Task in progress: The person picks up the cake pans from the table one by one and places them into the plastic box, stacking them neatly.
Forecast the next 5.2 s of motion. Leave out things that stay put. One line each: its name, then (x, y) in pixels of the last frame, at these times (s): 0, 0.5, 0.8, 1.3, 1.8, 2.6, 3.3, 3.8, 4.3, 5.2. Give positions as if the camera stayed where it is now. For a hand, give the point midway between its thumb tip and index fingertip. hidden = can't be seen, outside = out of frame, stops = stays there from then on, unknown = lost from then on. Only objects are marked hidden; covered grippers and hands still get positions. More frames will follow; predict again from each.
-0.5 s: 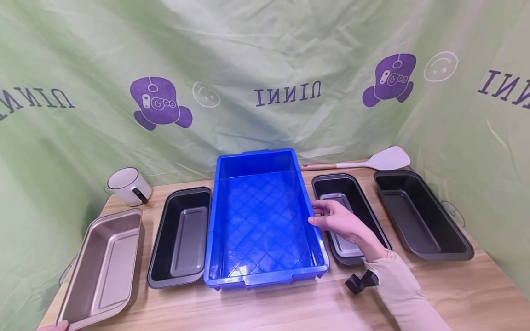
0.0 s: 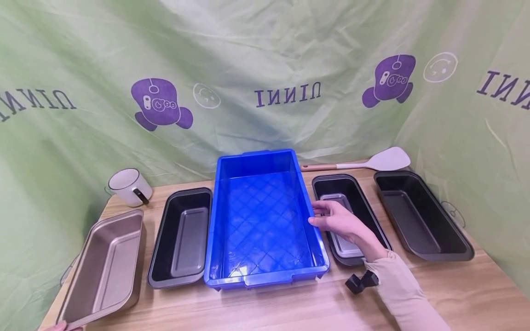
rose-gold loaf pan: hidden hidden (133, 210) (202, 178) (240, 183) (253, 197) (262, 201) (264, 202) stops

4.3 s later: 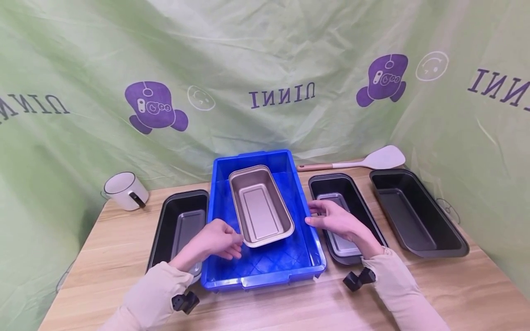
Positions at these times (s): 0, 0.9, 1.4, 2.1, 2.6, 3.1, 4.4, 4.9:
black loaf pan: (178, 238) (178, 238) (178, 238) (178, 240) (178, 240) (180, 240) (163, 212) (180, 195)
left hand: (241, 244) (198, 225) (146, 250) (148, 288) (151, 291) (152, 291) (139, 265) (155, 248)

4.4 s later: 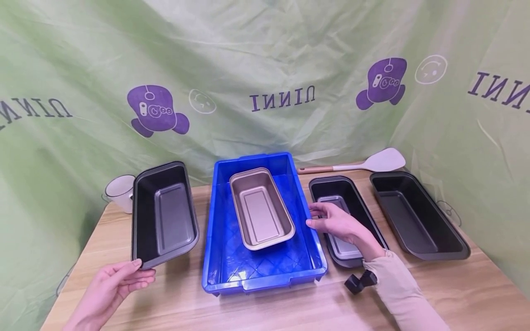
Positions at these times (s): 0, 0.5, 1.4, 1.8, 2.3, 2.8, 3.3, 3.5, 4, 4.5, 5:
black loaf pan: (164, 214) (181, 197) (233, 191) (249, 199) (254, 202) (255, 203) (255, 204) (256, 206) stops
left hand: (140, 267) (156, 250) (209, 232) (226, 233) (235, 234) (235, 237) (234, 240) (234, 242) (230, 237) (208, 221) (199, 222)

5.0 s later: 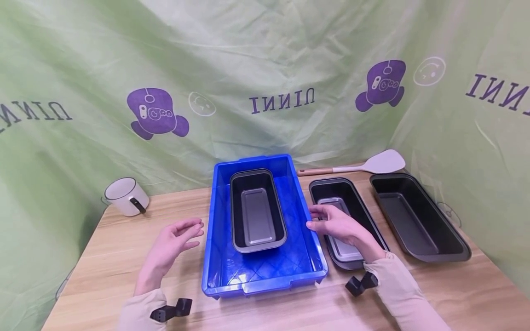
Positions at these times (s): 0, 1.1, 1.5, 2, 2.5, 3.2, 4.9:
left hand: (199, 225) (212, 233) stops
right hand: (307, 218) (306, 218) (310, 217) (357, 201) (407, 212) unknown

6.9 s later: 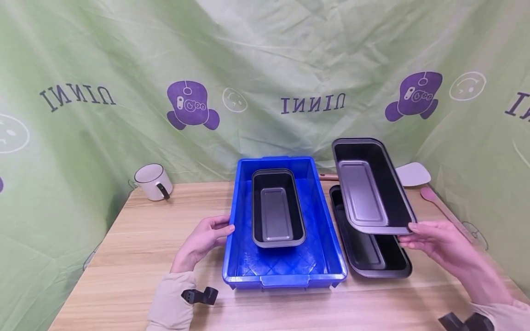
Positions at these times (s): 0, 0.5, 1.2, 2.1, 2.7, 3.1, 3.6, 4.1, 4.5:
black loaf pan: (373, 186) (333, 182) (289, 192) (277, 202) stops
right hand: (413, 231) (369, 222) (319, 220) (301, 235) (307, 221) (312, 214) (363, 215) (412, 235) (415, 252)

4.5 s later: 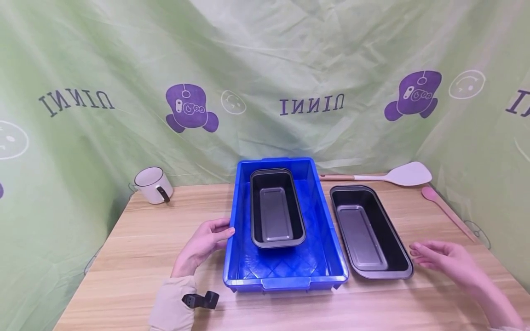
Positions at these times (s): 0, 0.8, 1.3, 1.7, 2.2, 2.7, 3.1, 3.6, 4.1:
black loaf pan: (370, 232) (370, 232) (369, 231) (370, 226) (372, 213) (363, 200) (337, 191) (302, 188) (285, 196)
right hand: (417, 252) (414, 277) (413, 275) (414, 265) (411, 253) (404, 240) (378, 228) (337, 222) (313, 224)

